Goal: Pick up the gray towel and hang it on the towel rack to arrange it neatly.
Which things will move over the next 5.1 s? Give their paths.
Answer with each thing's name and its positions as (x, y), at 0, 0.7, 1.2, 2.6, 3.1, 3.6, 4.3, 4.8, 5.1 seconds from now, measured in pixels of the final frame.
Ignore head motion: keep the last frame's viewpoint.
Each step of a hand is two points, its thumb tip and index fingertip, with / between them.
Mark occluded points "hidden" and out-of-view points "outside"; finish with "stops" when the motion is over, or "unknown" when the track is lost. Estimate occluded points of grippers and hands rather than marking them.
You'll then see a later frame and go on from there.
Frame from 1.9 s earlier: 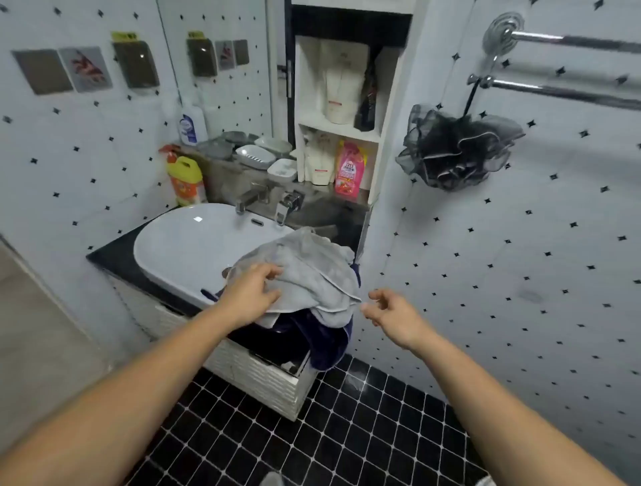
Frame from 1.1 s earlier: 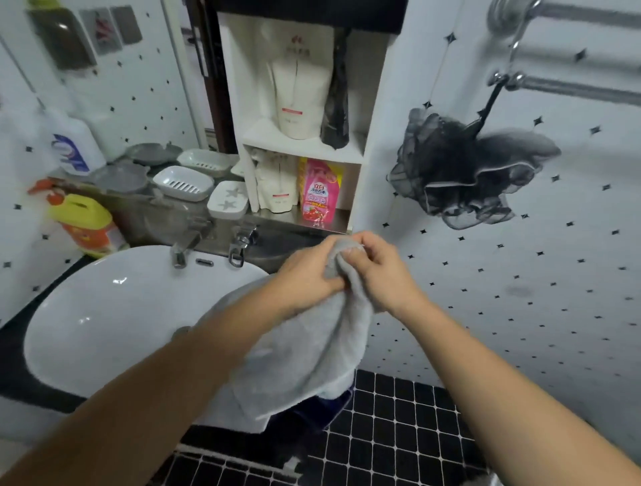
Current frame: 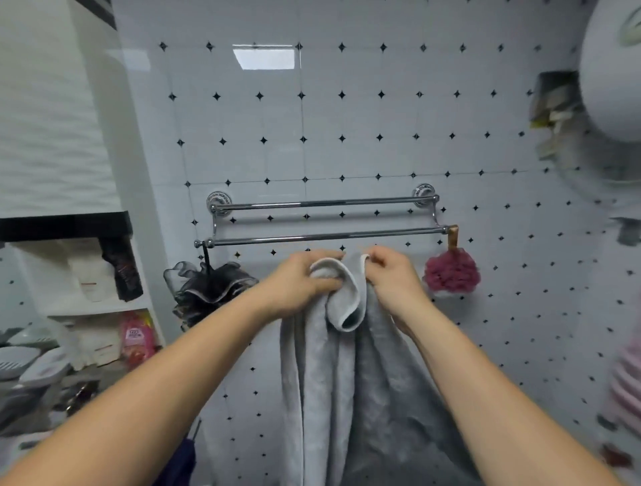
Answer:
gray towel: (356, 386) (362, 357) (330, 354) (342, 355) (326, 347) (318, 345) (331, 342) (330, 355) (331, 363)
left hand: (340, 285)/(346, 275) (351, 244)/(353, 249) (311, 234)/(314, 234) (348, 297)/(343, 301) (316, 274)/(323, 279) (305, 267)/(311, 270) (261, 277)/(260, 289) (266, 289)/(268, 296) (269, 278)/(274, 283)
right hand: (359, 266)/(355, 267) (363, 349)/(382, 333) (419, 399)/(416, 400) (347, 303)/(330, 296) (335, 339)/(333, 322) (326, 343)/(324, 327) (399, 278)/(416, 274) (407, 322)/(416, 309) (399, 308)/(419, 299)

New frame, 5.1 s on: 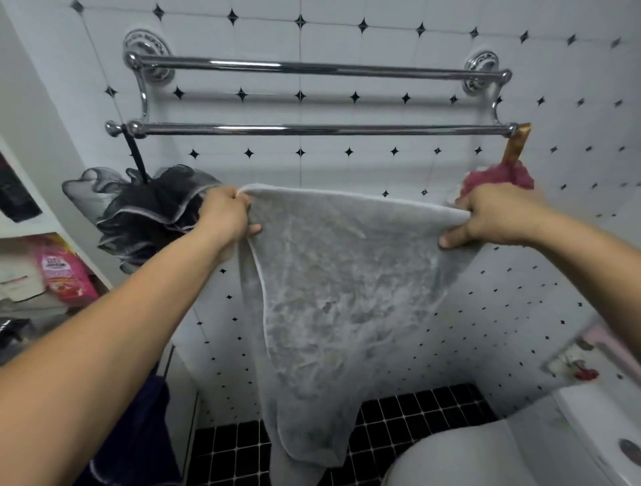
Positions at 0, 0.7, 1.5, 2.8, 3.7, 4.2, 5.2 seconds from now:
gray towel: (335, 316) (353, 271) (339, 155) (352, 130) (325, 181) (329, 187) (340, 178)
left hand: (242, 192)/(250, 202) (247, 175)/(257, 184) (233, 73)/(237, 69) (254, 57)/(250, 85) (265, 245)/(264, 260) (285, 285)/(276, 274) (218, 98)/(219, 126)
right hand: (437, 245)/(465, 233) (441, 197)/(444, 194) (434, 78)/(442, 73) (452, 60)/(427, 97) (398, 239)/(390, 248) (399, 273)/(398, 265) (470, 85)/(468, 92)

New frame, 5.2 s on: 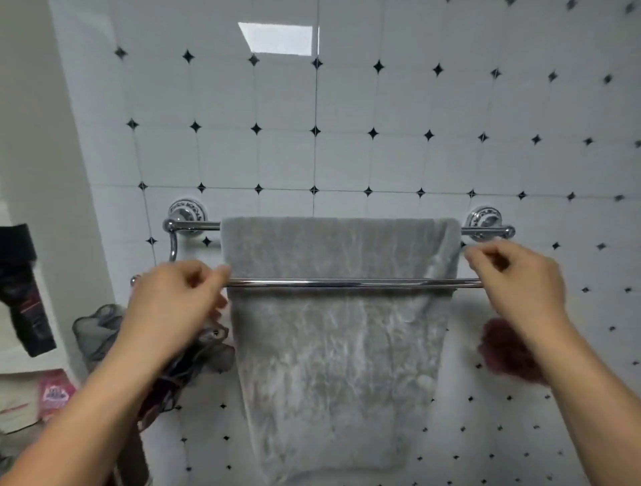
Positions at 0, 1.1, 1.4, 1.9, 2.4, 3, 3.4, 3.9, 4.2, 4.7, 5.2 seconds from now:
gray towel: (339, 341) (333, 312) (335, 313) (341, 311) (338, 313) (343, 324) (347, 332) (351, 324) (358, 325) (373, 329) (358, 317)
left hand: (225, 268)/(224, 289) (256, 240)/(262, 234) (256, 224)/(253, 220) (268, 216)/(256, 217) (259, 223)/(252, 226) (274, 221)/(255, 219) (268, 241)/(256, 219) (247, 211)/(242, 222) (261, 219)/(251, 233) (277, 262)/(260, 254) (282, 204)/(273, 221)
right hand: (469, 251)/(469, 255) (264, 221)/(262, 223) (309, 194)/(305, 200) (346, 229)/(349, 222) (392, 218)/(396, 212) (463, 234)/(458, 229) (460, 239)/(480, 247) (453, 253)/(462, 243) (452, 251)/(466, 253) (466, 222)/(480, 217) (294, 221)/(287, 208)

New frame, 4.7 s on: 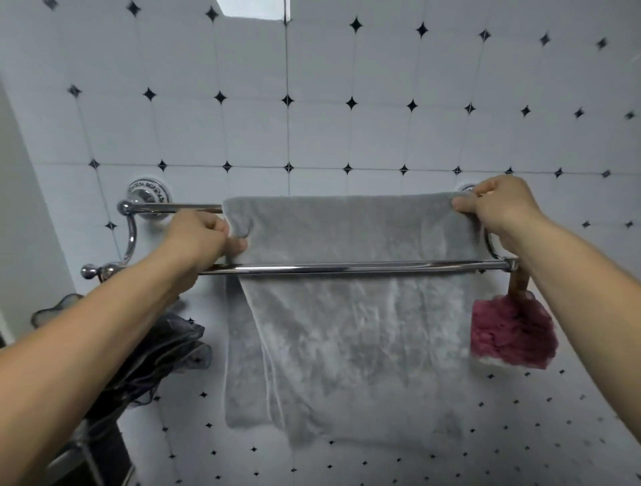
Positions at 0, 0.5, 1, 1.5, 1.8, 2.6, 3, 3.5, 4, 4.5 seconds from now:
gray towel: (351, 316) (334, 304) (337, 297) (324, 316) (335, 310) (330, 314) (332, 307) (336, 307) (337, 300) (333, 301)
left hand: (246, 247)/(226, 239) (248, 183)/(240, 202) (232, 205)/(228, 203) (236, 192)/(238, 193) (232, 222)/(225, 219) (217, 221)/(215, 213) (267, 312)/(246, 302) (254, 355)/(239, 375) (272, 408)/(268, 400) (237, 426)/(238, 428)
right hand: (449, 201)/(463, 195) (263, 202)/(255, 188) (288, 174)/(286, 177) (442, 229)/(459, 223) (461, 221)/(469, 208) (475, 252)/(481, 258) (409, 296)/(419, 291) (400, 334)/(403, 326) (383, 419)/(384, 400) (384, 435)/(398, 443)

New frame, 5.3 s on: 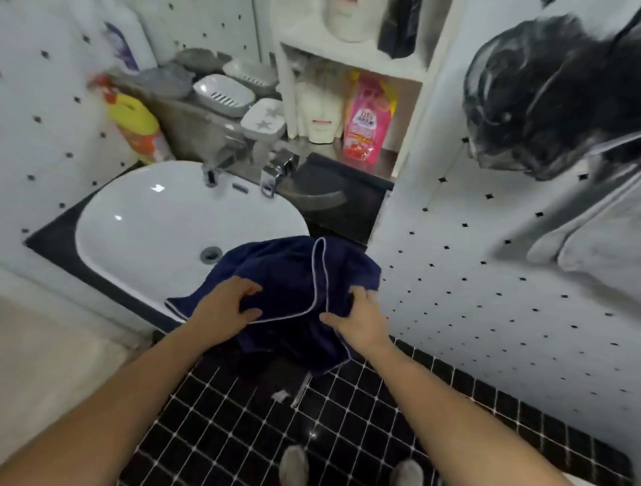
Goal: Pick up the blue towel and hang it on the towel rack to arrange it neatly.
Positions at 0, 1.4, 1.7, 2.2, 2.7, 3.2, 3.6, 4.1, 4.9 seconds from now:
navy blue towel with white trim: (290, 291) outside outside hidden hidden outside hidden hidden hidden
left hand: (258, 315)/(258, 290) outside unknown
right hand: (321, 314)/(344, 297) outside unknown

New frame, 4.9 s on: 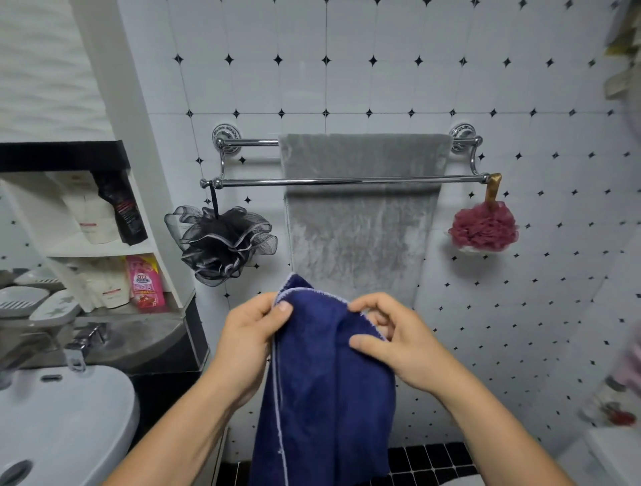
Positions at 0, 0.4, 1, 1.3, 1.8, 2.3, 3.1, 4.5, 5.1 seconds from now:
navy blue towel with white trim: (325, 391) (325, 411) (346, 429) (378, 426) (354, 417) (301, 383) (338, 386) (316, 388) (315, 420)
left hand: (291, 306)/(304, 306) (298, 335)/(303, 324) (327, 366)/(322, 344) (337, 379)/(332, 349) (307, 331)/(313, 320) (241, 299)/(244, 288) (238, 301)/(239, 301) (234, 314)/(237, 313) (229, 312)/(232, 318)
right hand: (348, 342)/(348, 313) (334, 331)/(336, 337) (330, 339)/(334, 346) (352, 320)/(337, 321) (349, 343)/(348, 338) (418, 364)/(429, 362) (417, 325)/(432, 311) (396, 331)/(400, 329) (407, 351)/(416, 349)

